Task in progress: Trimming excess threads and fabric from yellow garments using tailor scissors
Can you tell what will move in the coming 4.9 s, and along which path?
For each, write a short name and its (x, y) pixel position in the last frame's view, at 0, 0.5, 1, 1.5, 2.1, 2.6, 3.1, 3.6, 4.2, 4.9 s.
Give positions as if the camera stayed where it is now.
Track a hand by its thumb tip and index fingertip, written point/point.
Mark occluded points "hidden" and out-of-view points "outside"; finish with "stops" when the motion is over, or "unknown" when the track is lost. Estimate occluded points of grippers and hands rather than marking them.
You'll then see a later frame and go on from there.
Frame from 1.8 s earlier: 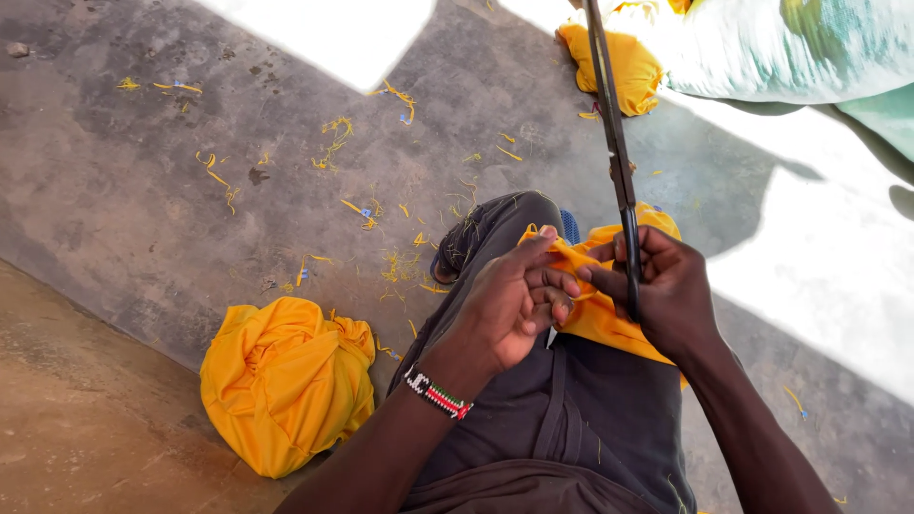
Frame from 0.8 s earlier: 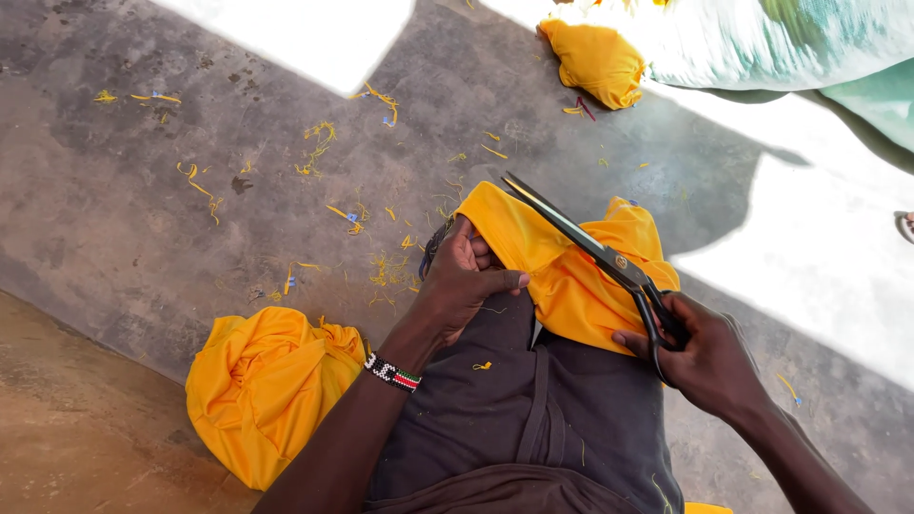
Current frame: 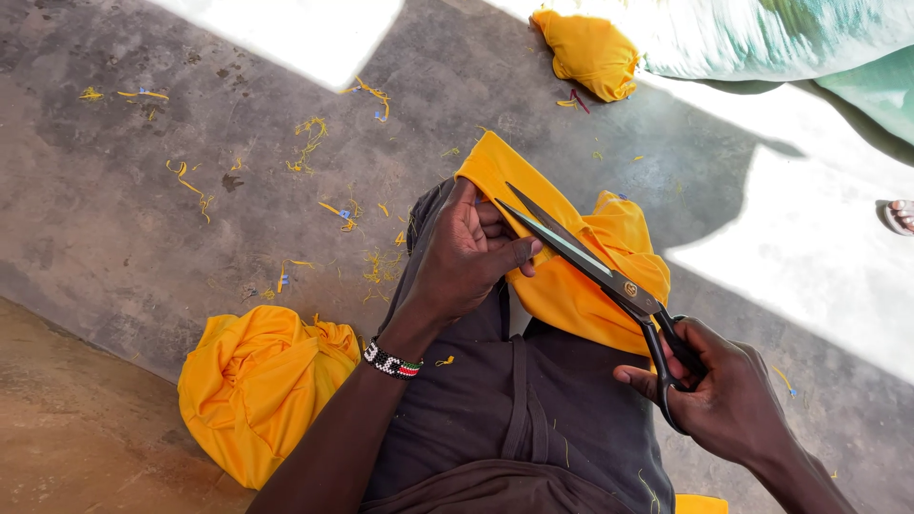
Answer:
black-handled tailor scissors: (623, 288) (602, 286) (598, 291) (609, 298) (607, 297) (611, 312) stops
left hand: (533, 250)/(515, 191) (535, 266)/(518, 208) (531, 270)/(519, 208) (545, 272)/(532, 218) (544, 272)/(534, 212) (537, 277)/(532, 214) (541, 282)/(527, 207) (529, 270)/(520, 216) (534, 282)/(519, 226) (524, 266)/(525, 222)
right hand: (622, 382)/(671, 379) (592, 387)/(646, 367) (591, 388)/(647, 381) (594, 401)/(645, 374) (600, 396)/(645, 388) (596, 414)/(642, 386) (592, 414)/(647, 400) (593, 419)/(647, 406) (582, 417)/(639, 393) (597, 410)/(644, 406)

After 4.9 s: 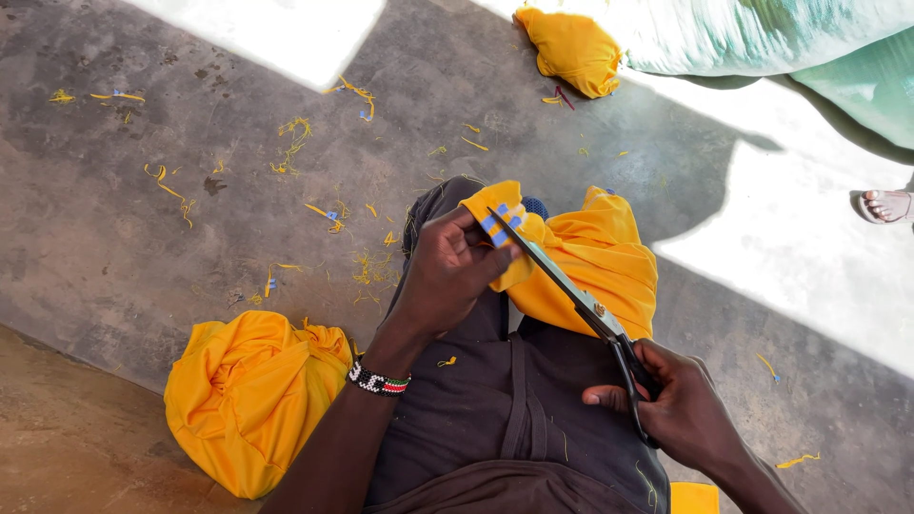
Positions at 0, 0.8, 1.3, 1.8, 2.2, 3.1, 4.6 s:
black-handled tailor scissors: (594, 311) (600, 313) (604, 313) (599, 310) (597, 300) (737, 219) (576, 206)
yellow polo shirt with light stripes: (578, 264) (580, 262) (585, 260) (581, 260) (575, 260) (591, 232) (525, 279)
left hand: (514, 263)/(514, 218) (525, 269)/(524, 229) (545, 287)/(527, 235) (547, 299)/(526, 245) (531, 294)/(516, 236) (554, 91)/(561, 82) (511, 257)/(513, 229)
right hand: (587, 404)/(633, 399) (590, 400)/(636, 401) (586, 412)/(642, 396) (581, 411)/(638, 394) (593, 389)/(636, 390) (668, 298)/(692, 294) (563, 265)/(577, 270)

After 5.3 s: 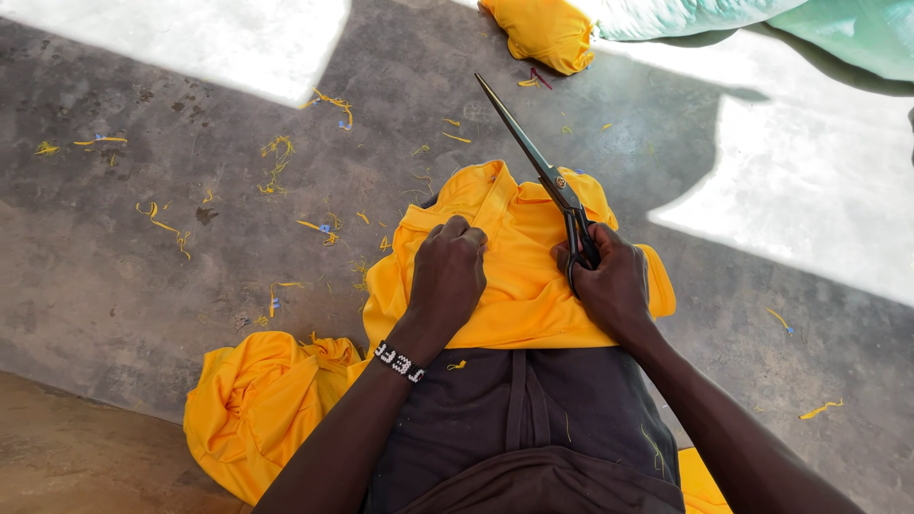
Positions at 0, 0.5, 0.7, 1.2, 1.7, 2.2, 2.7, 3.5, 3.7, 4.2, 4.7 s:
black-handled tailor scissors: (557, 186) (572, 204) (602, 244) (614, 262) (609, 247) (605, 252) (599, 255) (588, 252) (608, 245) (642, 255) (634, 272)
yellow polo shirt with light stripes: (517, 268) (509, 270) (509, 276) (516, 277) (510, 282) (509, 287) stops
left hand: (484, 245)/(483, 238) (461, 232)/(467, 236) (458, 233)/(460, 227) (453, 235)/(456, 234) (452, 244)/(454, 243) (452, 238)/(454, 237) (448, 239)/(450, 237) (442, 238)/(448, 231) (391, 243)/(373, 200) (465, 255)/(468, 226) (477, 247)/(476, 246)
right hand: (558, 253)/(573, 256) (580, 276)/(606, 273) (626, 312)/(660, 305) (645, 330)/(691, 325) (647, 315)/(690, 302) (674, 307)/(696, 295) (651, 307)/(684, 291) (651, 302)/(664, 287) (647, 310)/(683, 289) (674, 324)/(720, 318) (676, 334)/(716, 311)

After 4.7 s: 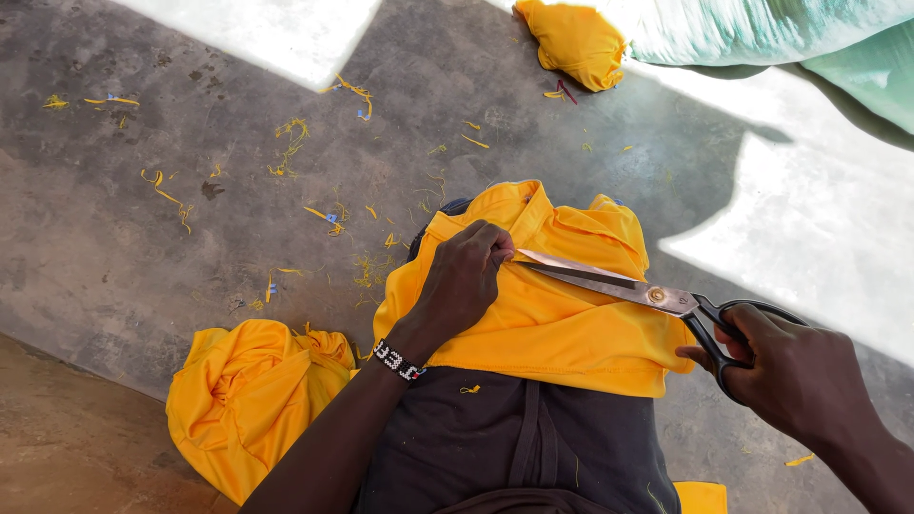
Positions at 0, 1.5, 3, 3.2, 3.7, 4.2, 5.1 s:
black-handled tailor scissors: (656, 296) (606, 250) (614, 253) (605, 245) (616, 238) (610, 241) (628, 334)
left hand: (504, 255)/(503, 254) (468, 210)/(473, 213) (415, 268)/(424, 271) (483, 274)/(494, 248) (490, 260)/(501, 263) (489, 283)/(493, 286) (482, 273)/(490, 271)
right hand: (694, 363)/(737, 344) (657, 312)/(694, 299) (596, 327)/(610, 320) (589, 321)/(604, 318) (594, 312)/(605, 308) (592, 313)/(605, 310) (652, 414)/(702, 405)

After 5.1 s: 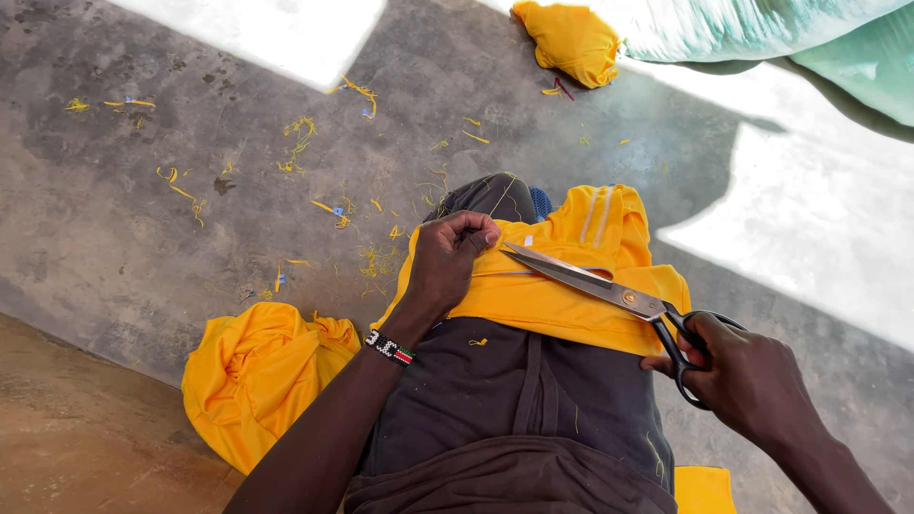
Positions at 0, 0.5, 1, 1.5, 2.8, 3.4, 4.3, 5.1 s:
black-handled tailor scissors: (628, 298) (619, 290) (655, 282) (612, 288) (620, 275) (684, 287) (672, 302) (672, 304)
left hand: (488, 238)/(496, 236) (485, 239)/(489, 232) (270, 229)/(249, 207) (449, 277)/(457, 272) (397, 241)/(390, 217) (527, 224)/(525, 226) (515, 221)/(517, 225) (532, 233)/(533, 234)
right hand: (652, 372)/(701, 363) (658, 358)/(690, 344) (688, 353)/(731, 358) (664, 355)/(695, 337) (675, 342)/(705, 331) (707, 362)/(764, 374) (703, 378)/(751, 377) (706, 381)/(752, 380)

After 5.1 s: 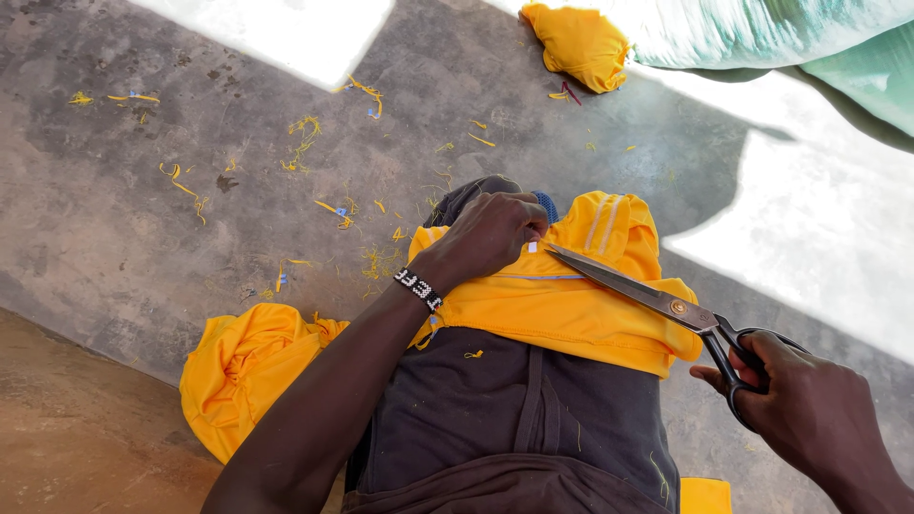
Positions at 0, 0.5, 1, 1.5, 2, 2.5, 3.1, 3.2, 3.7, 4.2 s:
black-handled tailor scissors: (674, 307) (671, 308) (676, 311) (728, 316) (707, 315) (712, 313) (681, 298) (678, 295) (629, 220) (601, 211)
yellow polo shirt with light stripes: (554, 296) (555, 296) (551, 293) (554, 292) (556, 291) (553, 294) (557, 293) (558, 289) (544, 292) (535, 292)
left hand: (535, 234)/(535, 235) (543, 231)/(547, 234) (486, 202)/(503, 193) (578, 260)/(583, 238) (570, 235)/(575, 233) (567, 249)/(567, 253) (568, 237)/(568, 240) (558, 228)/(570, 227) (482, 216)/(512, 184) (451, 156)/(461, 160)
right hand: (707, 386)/(754, 385) (699, 384)/(751, 388) (710, 387)/(754, 387) (738, 398)/(792, 405) (730, 393)/(788, 406) (748, 395)/(796, 398) (731, 372)/(766, 363) (723, 370)/(760, 364) (622, 291)/(646, 291) (620, 284)/(621, 273)

